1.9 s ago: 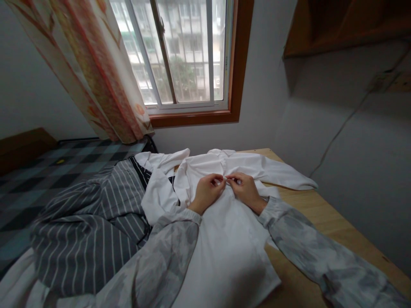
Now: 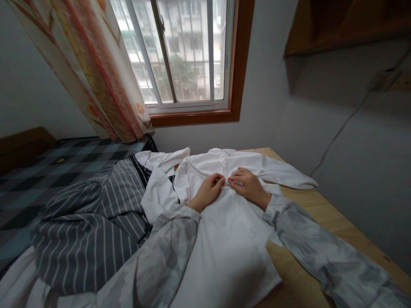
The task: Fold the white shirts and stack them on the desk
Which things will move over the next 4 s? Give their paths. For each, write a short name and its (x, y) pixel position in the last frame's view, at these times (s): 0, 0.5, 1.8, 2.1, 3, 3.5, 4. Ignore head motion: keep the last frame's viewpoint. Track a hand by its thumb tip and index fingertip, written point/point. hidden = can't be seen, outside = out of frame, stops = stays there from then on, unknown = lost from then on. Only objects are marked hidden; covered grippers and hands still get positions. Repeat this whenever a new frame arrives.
white button-up shirt: (228, 203) (228, 203) (230, 189) (233, 190) (230, 192) stops
left hand: (227, 179)/(226, 183) (228, 180)/(225, 185) (230, 180)/(226, 165) (230, 182)/(224, 178) (227, 187)/(230, 187) stops
right hand: (229, 182)/(226, 183) (228, 180)/(226, 182) (250, 180)/(248, 181) (246, 179)/(245, 180) (234, 182)/(233, 183) (234, 187)/(231, 187) (235, 187)/(229, 188)

